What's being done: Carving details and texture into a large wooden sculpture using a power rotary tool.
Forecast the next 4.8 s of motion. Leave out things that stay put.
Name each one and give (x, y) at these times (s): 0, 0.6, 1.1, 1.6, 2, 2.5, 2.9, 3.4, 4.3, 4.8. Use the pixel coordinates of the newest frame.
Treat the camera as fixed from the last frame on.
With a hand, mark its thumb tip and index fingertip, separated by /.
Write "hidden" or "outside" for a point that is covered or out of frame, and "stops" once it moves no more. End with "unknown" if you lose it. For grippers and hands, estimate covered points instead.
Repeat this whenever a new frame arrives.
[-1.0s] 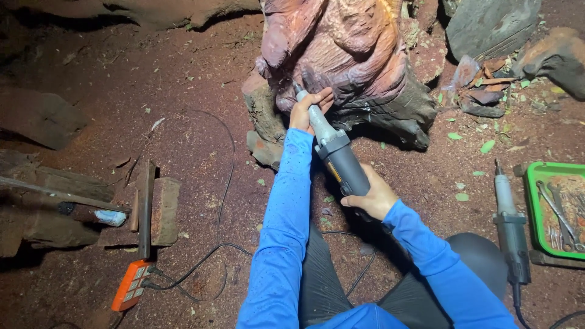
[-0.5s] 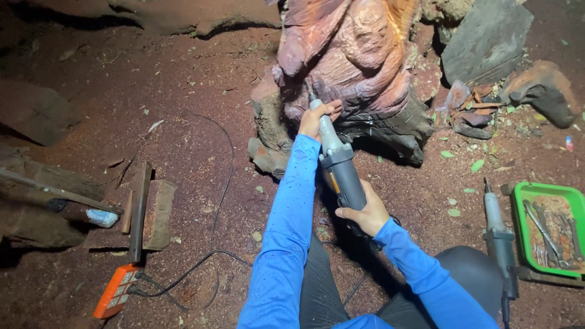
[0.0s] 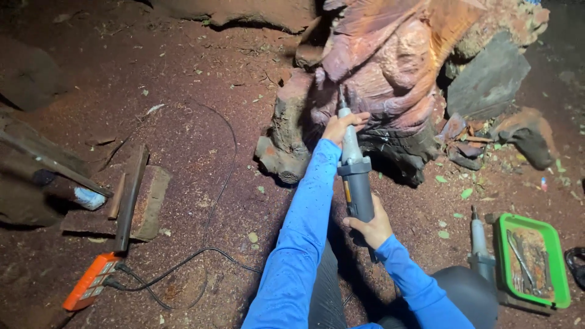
gray rotary grinder with orange label: (354, 169) (354, 170) (352, 173) (351, 173) (350, 177) (352, 178) (340, 178) stops
left hand: (363, 120)/(366, 116) (358, 121)/(362, 116) (357, 124)/(361, 120) (355, 124)/(361, 118) (353, 126)/(357, 123) (353, 128)/(358, 125) (354, 127)/(359, 121) (354, 125)/(357, 123) (347, 128)/(352, 127) (348, 128)/(353, 125)
right hand: (341, 219)/(361, 194) (344, 221)/(361, 195) (343, 225)/(359, 196) (346, 223)/(362, 196) (346, 225)/(362, 194) (349, 226)/(364, 193) (328, 226)/(342, 203) (329, 227)/(342, 202) (335, 231)/(345, 204) (340, 231)/(348, 202)

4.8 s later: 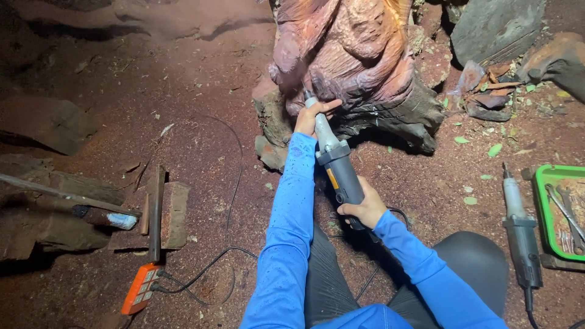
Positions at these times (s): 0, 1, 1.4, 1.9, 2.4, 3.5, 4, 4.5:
gray rotary grinder with orange label: (334, 157) (333, 156) (331, 171) (330, 158) (332, 158) (374, 207) (402, 195) (417, 184)
left hand: (329, 105)/(336, 100) (323, 105)/(332, 100) (329, 116)/(330, 111) (329, 106)/(328, 107) (325, 109)/(326, 110) (318, 130)/(327, 144) (271, 36)/(287, 32) (274, 63)/(285, 73)
right hand: (336, 210)/(343, 179) (341, 205)/(348, 174) (334, 221)/(345, 189) (332, 209)/(339, 182) (335, 210)/(341, 183) (392, 277)/(359, 240) (399, 259)/(381, 220) (406, 247)/(394, 207)

